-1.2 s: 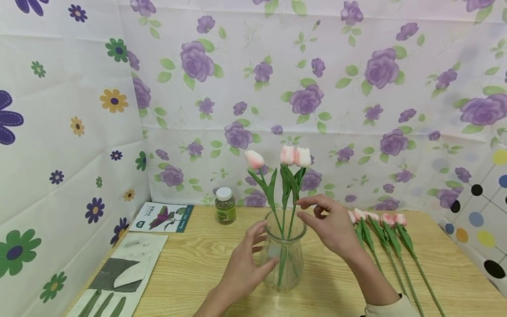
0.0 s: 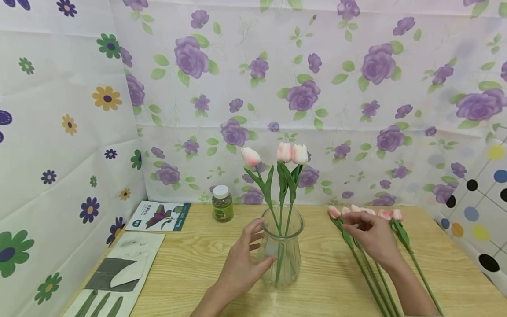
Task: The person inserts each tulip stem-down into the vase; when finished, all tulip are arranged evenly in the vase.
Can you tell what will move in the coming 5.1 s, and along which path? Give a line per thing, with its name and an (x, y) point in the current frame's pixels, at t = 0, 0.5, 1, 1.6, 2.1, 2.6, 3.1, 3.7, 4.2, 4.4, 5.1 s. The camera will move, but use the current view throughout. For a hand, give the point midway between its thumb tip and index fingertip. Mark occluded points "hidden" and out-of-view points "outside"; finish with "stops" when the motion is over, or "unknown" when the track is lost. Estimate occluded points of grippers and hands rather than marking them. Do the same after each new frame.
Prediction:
pink tulip: (353, 252) (353, 252) (353, 252) (353, 252) (352, 253) (350, 254) (348, 254) (343, 255) (339, 254) stops
right hand: (337, 219) (344, 230) (344, 238) (345, 243) (343, 247) (340, 255) (340, 258) (335, 260) (331, 259) (329, 259) (326, 258)

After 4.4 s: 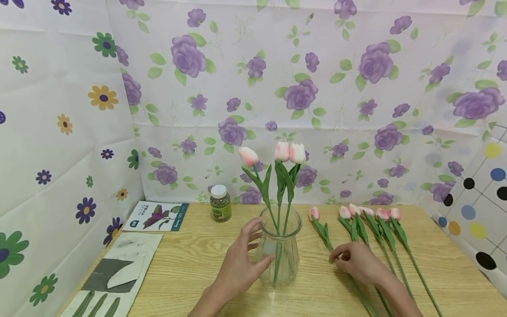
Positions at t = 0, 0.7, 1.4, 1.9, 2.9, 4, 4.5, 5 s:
pink tulip: (334, 254) (336, 257) (330, 249) (330, 241) (332, 227) (327, 209) (325, 206) (327, 198)
right hand: (327, 259) (324, 258) (319, 247) (320, 237) (322, 222) (319, 199) (319, 194) (322, 186)

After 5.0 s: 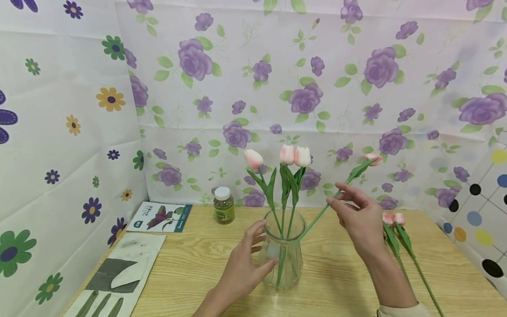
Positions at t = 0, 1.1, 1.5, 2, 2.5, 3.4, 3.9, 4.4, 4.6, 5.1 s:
pink tulip: (331, 202) (323, 189) (315, 193) (308, 200) (304, 204) (298, 211) stops
right hand: (326, 190) (313, 185) (305, 193) (297, 201) (293, 206) (303, 213) (337, 211) (352, 223) (354, 231) (356, 242)

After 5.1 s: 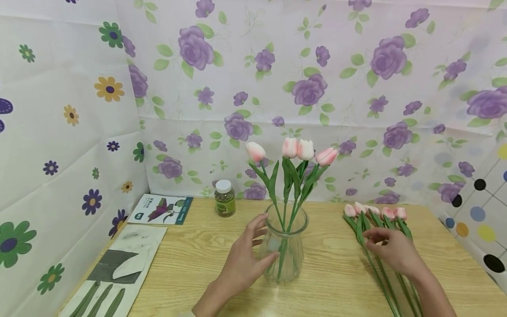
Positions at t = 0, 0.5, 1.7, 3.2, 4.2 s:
pale pink tulip: (367, 252) (367, 252) (363, 252) (349, 236) (348, 219)
right hand: (358, 237) (358, 242) (353, 254) (340, 226) (340, 207)

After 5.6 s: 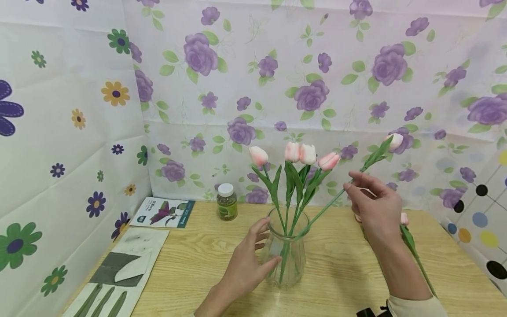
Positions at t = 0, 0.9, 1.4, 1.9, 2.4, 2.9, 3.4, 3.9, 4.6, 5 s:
pale pink tulip: (346, 188) (331, 179) (313, 187) (292, 197) (281, 202) (277, 207) stops
right hand: (341, 179) (323, 176) (302, 186) (283, 200) (274, 210) (271, 213) (274, 212) (294, 197) (343, 194) (354, 205)

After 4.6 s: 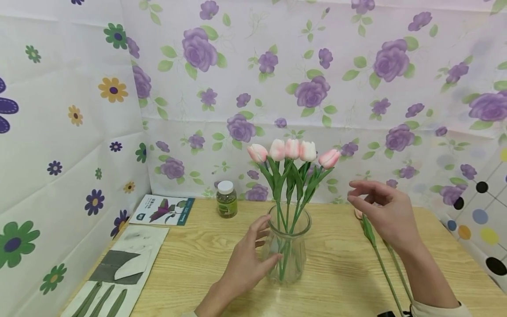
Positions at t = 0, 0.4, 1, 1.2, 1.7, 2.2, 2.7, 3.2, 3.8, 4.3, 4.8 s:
pale pink tulip: (377, 251) (377, 251) (377, 251) (377, 251) (377, 251) (377, 251) (377, 251) (375, 251) (375, 252) (367, 252) (362, 247)
right hand: (344, 192) (354, 203) (364, 222) (367, 226) (368, 236) (367, 242) (365, 247) (364, 252) (363, 255) (357, 255) (350, 246)

